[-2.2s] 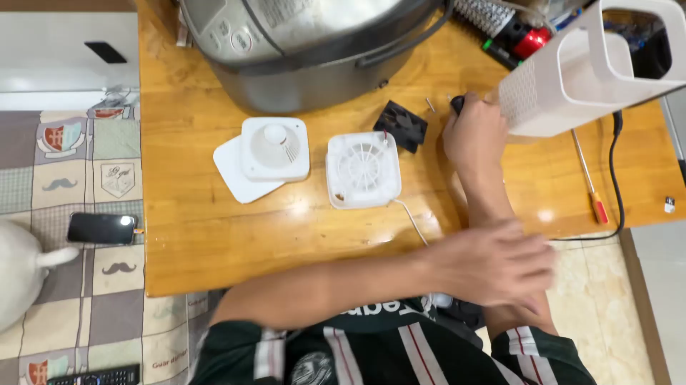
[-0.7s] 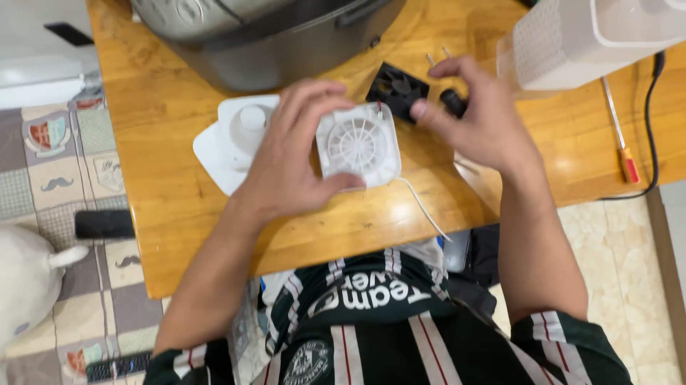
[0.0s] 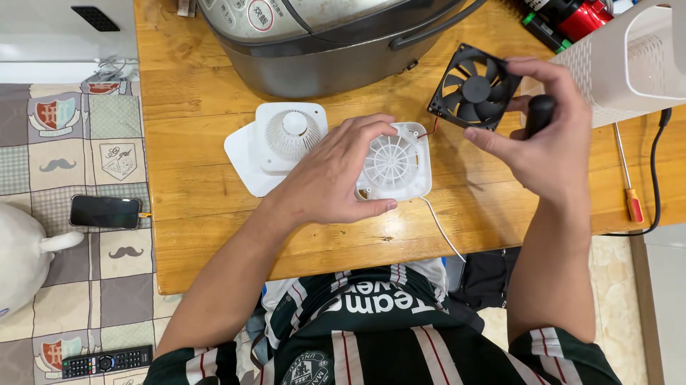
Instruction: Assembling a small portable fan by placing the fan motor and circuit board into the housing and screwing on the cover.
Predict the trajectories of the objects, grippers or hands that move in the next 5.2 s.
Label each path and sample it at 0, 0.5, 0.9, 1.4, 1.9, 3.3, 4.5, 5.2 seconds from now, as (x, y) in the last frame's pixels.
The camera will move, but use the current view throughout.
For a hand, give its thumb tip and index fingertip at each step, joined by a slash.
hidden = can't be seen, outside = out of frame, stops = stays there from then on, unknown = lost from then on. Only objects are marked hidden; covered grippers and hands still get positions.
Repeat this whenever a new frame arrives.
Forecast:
black square fan motor: (475, 89) (453, 100) (423, 128) (404, 151) (400, 157) (393, 162) (370, 127) (351, 113)
white plastic fan housing: (394, 163) (395, 164) (391, 169) (378, 181) (375, 181) (394, 186) (410, 154) (391, 146)
black-handled screwdriver: (539, 113) (498, 152) (460, 189) (450, 191) (443, 190) (451, 177) (494, 164) (482, 159)
left hand: (391, 207)/(392, 135) (404, 210)/(397, 122) (396, 161)/(385, 98) (393, 171)/(397, 118) (405, 221)/(395, 150) (366, 195)/(399, 158) (396, 170)/(372, 113) (377, 154)/(356, 102)
right hand: (464, 130)/(512, 69) (441, 135)/(486, 87) (435, 155)/(439, 143) (457, 156)/(424, 149) (409, 187)/(414, 163) (411, 212)/(436, 152) (456, 204)/(470, 126) (433, 152)/(448, 141)

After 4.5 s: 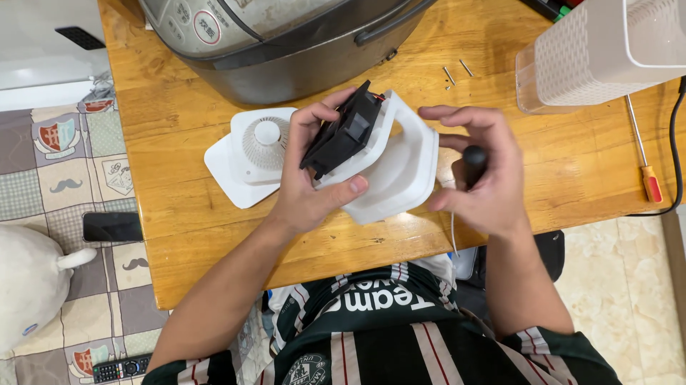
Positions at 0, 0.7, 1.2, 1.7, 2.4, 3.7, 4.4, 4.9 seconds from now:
black square fan motor: (343, 132) (324, 117) (343, 144) (372, 182) (395, 161) (398, 162) (408, 158) (408, 158)
white plastic fan housing: (386, 158) (371, 148) (400, 162) (410, 176) (394, 169) (393, 167) (388, 163) (388, 163)
white vented cone cover: (263, 143) (263, 143) (263, 143) (263, 143) (263, 143) (263, 143) (269, 145) (276, 152)
black-handled screwdriver: (474, 164) (468, 154) (472, 160) (469, 154) (490, 133) (463, 142) (459, 137) (456, 138)
left hand: (366, 180)/(337, 120) (348, 163)/(326, 106) (378, 207)/(330, 128) (394, 237)/(360, 175) (395, 186)/(390, 145) (401, 217)/(382, 129) (298, 188)/(267, 113) (281, 206)/(268, 132)
right hand: (434, 210)/(449, 122) (416, 150)/(430, 137) (429, 156)/(439, 133) (426, 150)/(436, 132) (442, 116)/(445, 106) (429, 143)/(427, 134) stops

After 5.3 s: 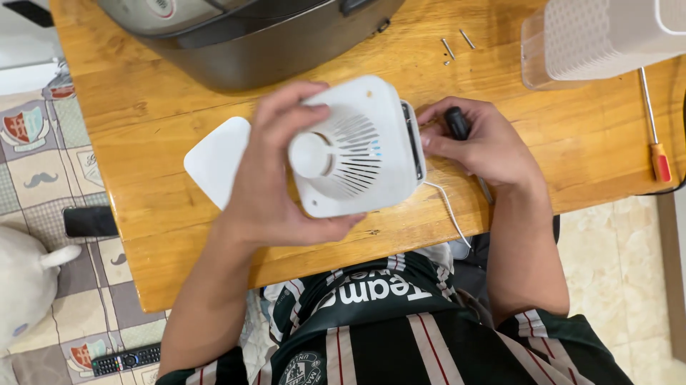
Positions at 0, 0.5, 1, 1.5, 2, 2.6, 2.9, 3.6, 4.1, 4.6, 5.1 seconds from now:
white plastic fan housing: (418, 148) (406, 153) (393, 159) (380, 164) (383, 145) (386, 146) (402, 159) (416, 139) (396, 114) (390, 123) (391, 125)
white vented cone cover: (348, 148) (374, 149) (373, 152) (373, 154) (331, 102) (333, 96) (346, 104) (351, 123) hidden hidden hidden
black-handled screwdriver: (457, 122) (451, 126) (448, 127) (454, 124) (481, 122) (484, 115) (462, 118) (486, 189) (481, 154) (462, 72) (520, 125)
small green circuit board: hidden hidden hidden hidden (424, 171) (457, 187) (461, 199) (479, 177) (467, 144) (464, 139) (468, 146)
left hand: (362, 214)/(323, 113) (385, 199)/(363, 115) (377, 202)/(367, 120) (377, 207)/(358, 117) (339, 154)/(301, 77) (325, 117)/(364, 99) (337, 116)/(378, 108) (341, 140)/(360, 124) (387, 188)/(344, 74) (386, 191)/(346, 85) (386, 191)/(344, 90)
right hand: (418, 143)/(416, 124) (412, 155)/(421, 131) (410, 157)/(419, 135) (414, 157)/(421, 133) (434, 148)/(448, 108) (466, 130)/(451, 110) (477, 168)/(438, 115) (441, 114)/(428, 106) (411, 56)/(423, 83) (472, 24)/(434, 62) (471, 150)/(494, 143)

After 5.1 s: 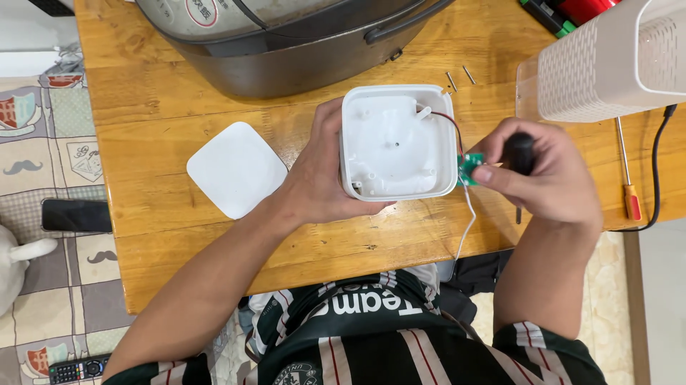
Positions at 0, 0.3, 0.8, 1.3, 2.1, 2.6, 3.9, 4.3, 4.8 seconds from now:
white plastic fan housing: (399, 143) (399, 142) (398, 147) (386, 147) (385, 146) (390, 145) (393, 142) stops
black-handled screwdriver: (519, 154) (551, 145) (512, 162) (438, 153) (424, 136) (430, 139) (420, 134) stops
small green circuit board: (471, 169) (481, 160) (447, 170) (407, 158) (392, 153) (398, 149) (395, 146) (400, 145) (402, 147)
left hand: (389, 205)/(361, 106) (390, 207)/(352, 94) (395, 203)/(343, 103) (390, 210)/(340, 97) (402, 216)/(351, 132) (408, 207)/(394, 160) (396, 200)/(394, 166) (392, 207)/(403, 162) (393, 202)/(399, 159)
right hand: (473, 173)/(494, 168) (487, 148)/(505, 146) (442, 191)/(442, 164) (411, 178)/(386, 152) (397, 172)/(387, 134) (403, 162)/(398, 141) (404, 162)/(399, 132) (412, 152)/(405, 133) (408, 153)/(404, 135)

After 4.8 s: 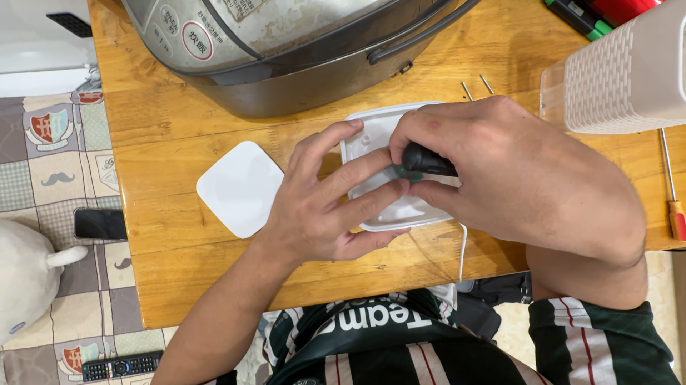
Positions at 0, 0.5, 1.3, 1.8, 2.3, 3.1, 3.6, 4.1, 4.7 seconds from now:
black-handled screwdriver: (428, 160) (426, 158) (426, 159) (551, 45) (457, 69) (467, 69) (454, 69) (470, 57) (433, 188)
small green circuit board: (405, 173) (405, 171) (405, 170) (411, 165) (410, 166) (410, 169) (406, 168) (405, 168) (392, 170)
left hand: (393, 234)/(402, 185) (395, 233)/(402, 184) (404, 232)/(400, 181) (412, 225)/(402, 184) (412, 221)/(404, 185) (411, 224)/(403, 190) (410, 222)/(401, 188) (406, 224)/(395, 189) (402, 232)/(402, 184)
right hand: (412, 178)/(406, 160) (411, 168)/(408, 158) (415, 170)/(405, 155) (505, 86)/(515, 62) (457, 94)/(477, 81) (477, 95)/(486, 84) (467, 90)/(476, 67) (480, 82)/(493, 81) (452, 168)/(410, 170)

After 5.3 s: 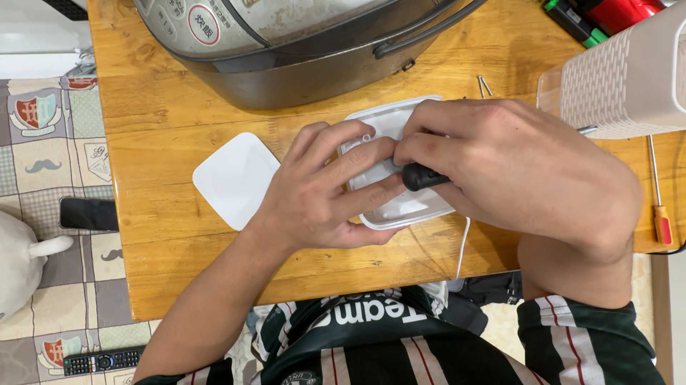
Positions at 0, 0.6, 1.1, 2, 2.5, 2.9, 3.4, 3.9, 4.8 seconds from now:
black-handled screwdriver: (423, 176) (423, 173) (421, 179) (412, 177) (411, 185) (472, 167) (588, 196) (543, 207) (516, 169)
right hand: (442, 164)/(410, 156) (439, 166)/(414, 158) (443, 163)/(432, 160) (432, 166)/(419, 158) (455, 161)/(429, 169) (435, 175)/(427, 146) (528, 239)/(479, 188) (491, 257)/(457, 195) (447, 205)/(430, 145)

